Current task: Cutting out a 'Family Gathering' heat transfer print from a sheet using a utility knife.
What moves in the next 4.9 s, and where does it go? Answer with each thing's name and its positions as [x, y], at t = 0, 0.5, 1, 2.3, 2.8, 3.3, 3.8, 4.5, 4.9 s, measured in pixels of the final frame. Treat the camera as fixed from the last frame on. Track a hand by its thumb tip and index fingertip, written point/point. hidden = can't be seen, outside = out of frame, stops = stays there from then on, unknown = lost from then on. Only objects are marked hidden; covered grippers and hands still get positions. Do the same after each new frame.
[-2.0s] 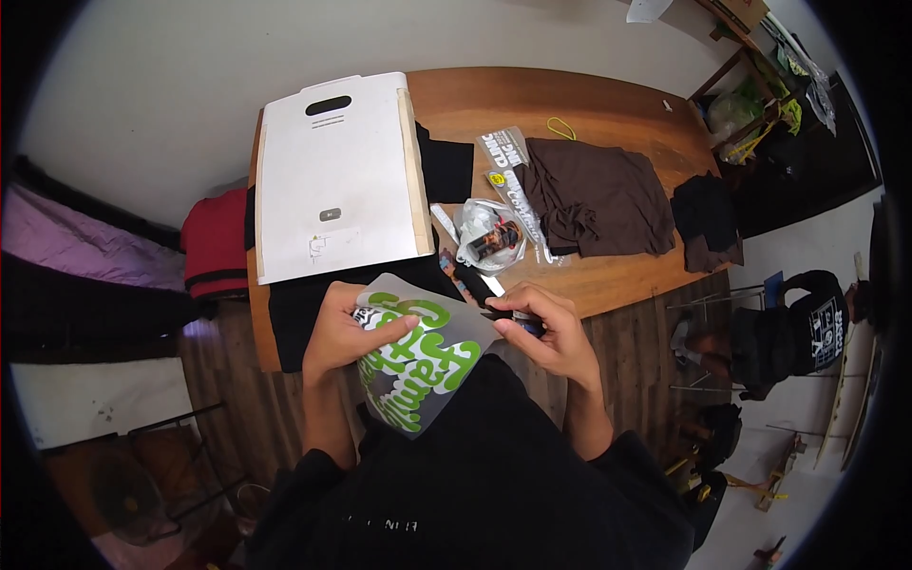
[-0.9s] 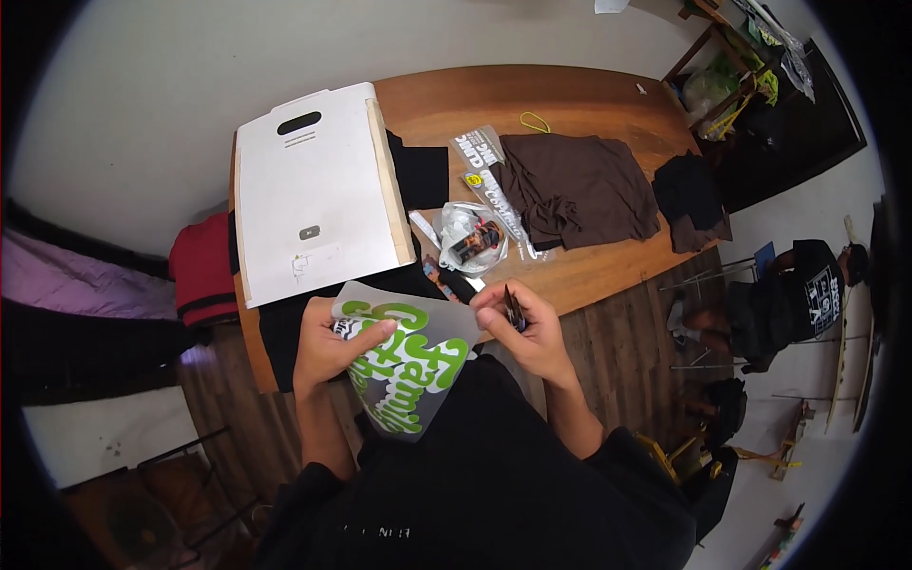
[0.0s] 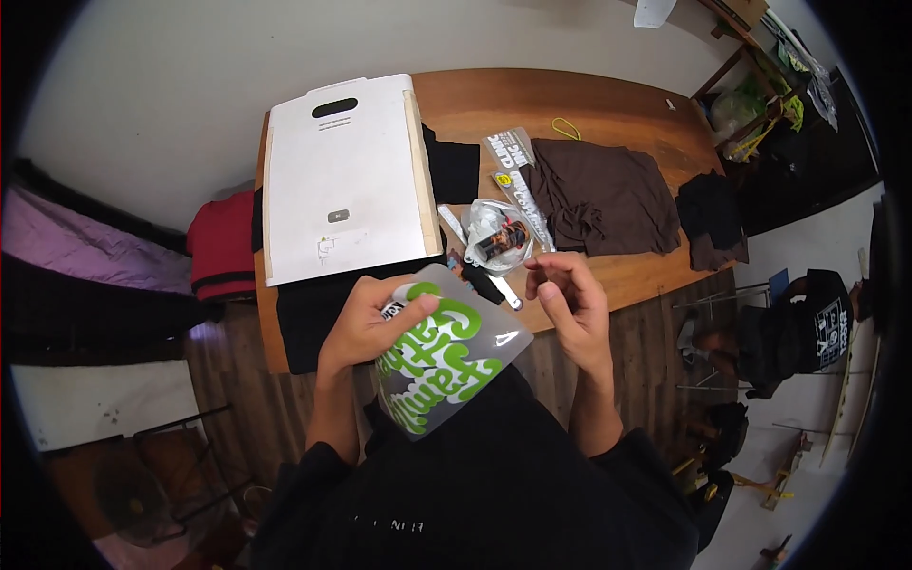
translucent transfer sheet with green lettering: [442, 353] [438, 378] [460, 267] [342, 320] [349, 323] [348, 322] [350, 325] [348, 316] [335, 312]
small black and blue thread snips: [543, 282] [535, 307] [559, 288] [492, 296] stops
left hand: [428, 299]/[432, 300] [459, 335]/[458, 317] [493, 384]/[499, 314] [437, 302]/[426, 273] [441, 309]/[426, 277] stops
right hand: [538, 283]/[532, 258] [487, 308]/[485, 296] [515, 278]/[519, 265] [478, 304]/[481, 280] [476, 306]/[482, 289] [478, 309]/[482, 294] [479, 314]/[483, 299] stops

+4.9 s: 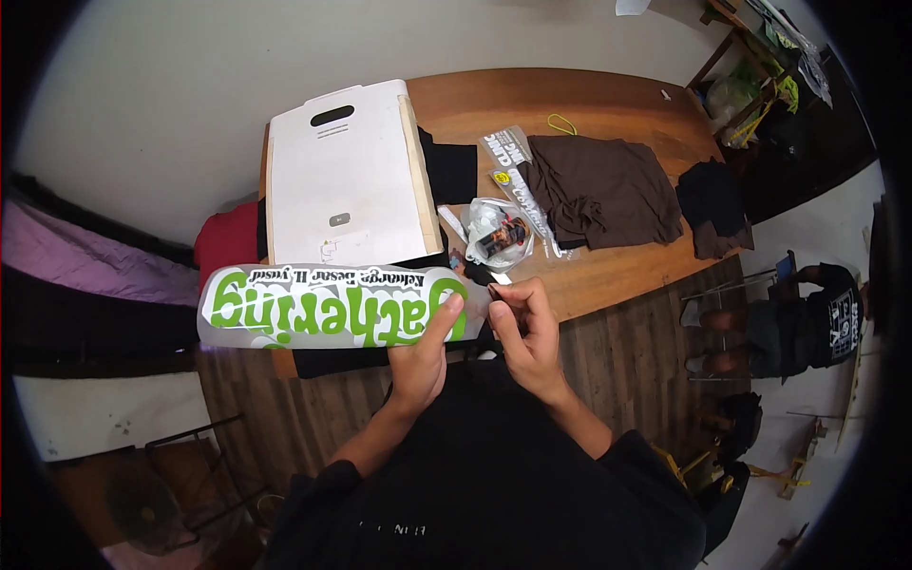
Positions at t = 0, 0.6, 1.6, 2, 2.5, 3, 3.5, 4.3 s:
translucent transfer sheet with green lettering: [336, 309] [329, 307] [331, 286] [334, 278] [329, 276] [362, 249] [411, 263] [413, 259]
small black and blue thread snips: [494, 295] [497, 294] [499, 291] [551, 262] [558, 266] [523, 275] [558, 271] [536, 286]
left hand: [445, 301]/[430, 274] [442, 298]/[433, 277] [447, 295]/[438, 274] [436, 287]/[424, 265] [420, 283]/[409, 260] [434, 294]/[419, 260] [407, 296]/[389, 254] [349, 259]/[311, 225]
right hand: [485, 309]/[487, 297] [486, 308]/[487, 296] [490, 300]/[491, 295] [542, 256]/[525, 251] [519, 274]/[523, 251] [482, 277]/[481, 265] [523, 256]/[521, 237] [501, 294]/[504, 277]

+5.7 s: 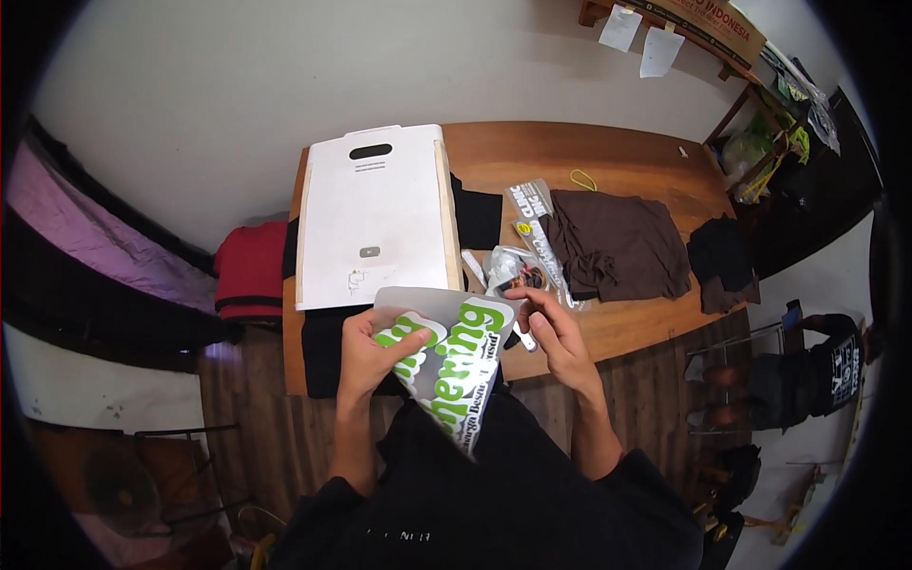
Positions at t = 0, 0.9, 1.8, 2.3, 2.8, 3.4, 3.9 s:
translucent transfer sheet with green lettering: [447, 356] hidden hidden [433, 383] stops
small black and blue thread snips: [524, 315] [532, 348] [531, 349] [534, 350] [534, 351] [534, 351] [581, 315]
right hand: [527, 311]/[509, 295] [512, 350]/[508, 332] [510, 351]/[506, 332] [510, 350]/[508, 333] [512, 351]/[508, 334] [513, 353]/[510, 336] [602, 282]/[568, 271]

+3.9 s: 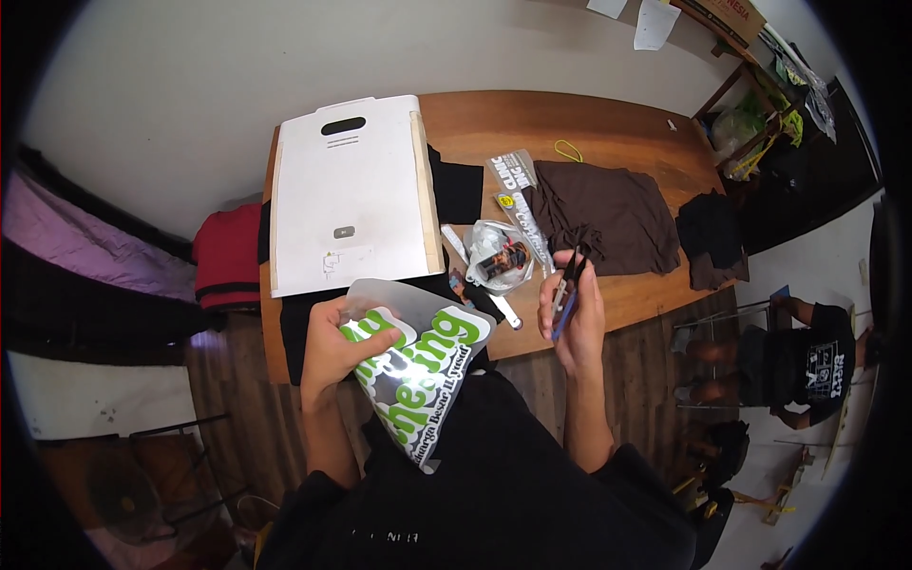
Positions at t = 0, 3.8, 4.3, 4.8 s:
small black and blue thread snips: [567, 295] [526, 330] stops
right hand: [589, 260]/[553, 249] [501, 337]/[502, 317] stops

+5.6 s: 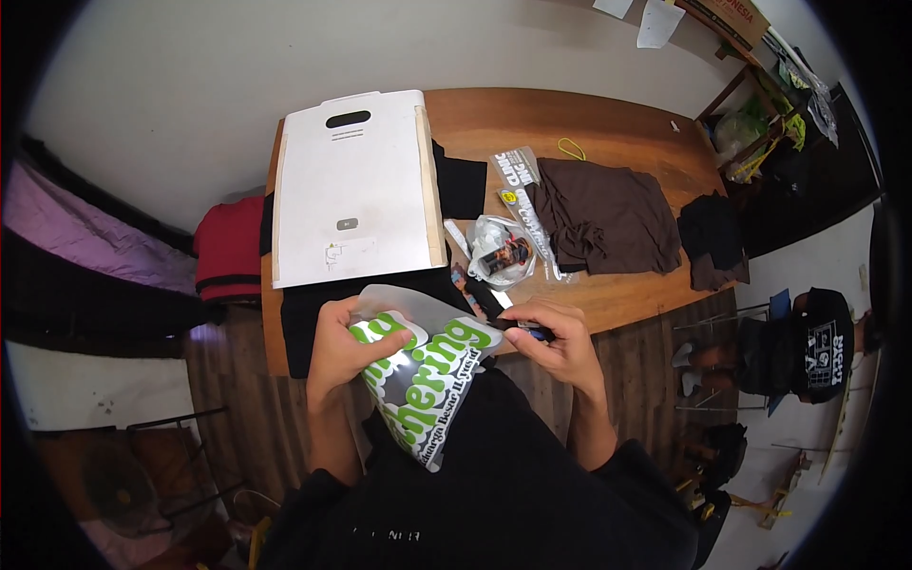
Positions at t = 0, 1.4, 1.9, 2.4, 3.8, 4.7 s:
translucent transfer sheet with green lettering: [423, 368] hidden hidden [425, 369] [405, 312] [350, 265]
small black and blue thread snips: [527, 326] [527, 325] [527, 326] [528, 327] [513, 272] [503, 284]
right hand: [502, 336]/[502, 314] [505, 328]/[503, 309] [505, 330]/[502, 310] [505, 329]/[503, 311] [479, 271]/[475, 262] [462, 285]/[468, 269]

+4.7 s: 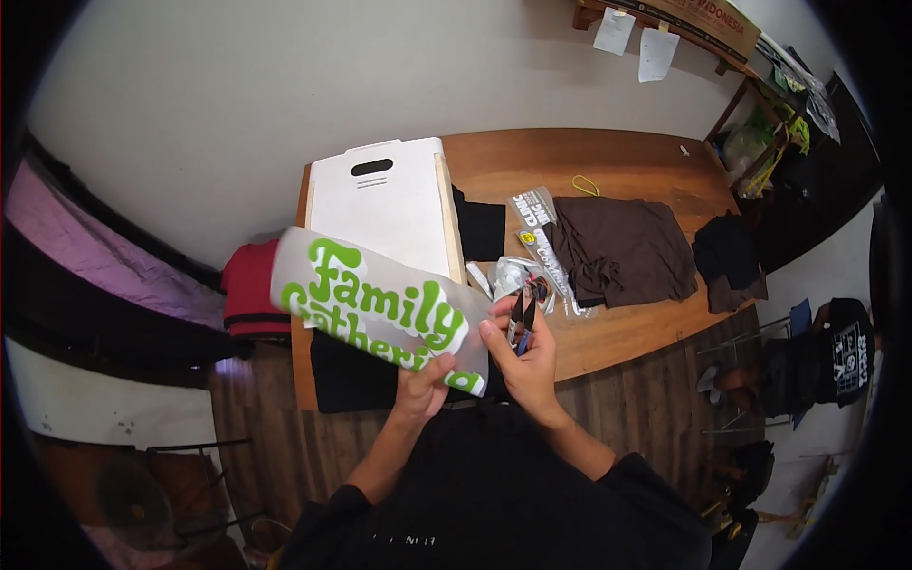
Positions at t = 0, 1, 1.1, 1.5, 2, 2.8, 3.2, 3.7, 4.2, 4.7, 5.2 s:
translucent transfer sheet with green lettering: [378, 306] [351, 332] [349, 338] [346, 343] [345, 348] [343, 355] [346, 356] [348, 355] [382, 316] [407, 321] [430, 297]
small black and blue thread snips: [522, 322] [487, 321] [488, 317] [483, 321] [478, 328] [475, 333] [479, 332] [486, 326] [528, 323] [495, 326] [499, 348]
left hand: [440, 355]/[431, 311] [422, 344]/[415, 309] [423, 347]/[413, 312] [421, 352]/[406, 314] unknown
right hand: [483, 324]/[488, 309] [474, 332]/[467, 321] [478, 332]/[470, 322] [471, 333]/[465, 328] [470, 338]/[463, 335] [467, 342]/[459, 338] [474, 343]/[465, 339] [480, 336]/[466, 334] [491, 318]/[491, 312] [496, 330]/[475, 312] [496, 343]/[495, 327]

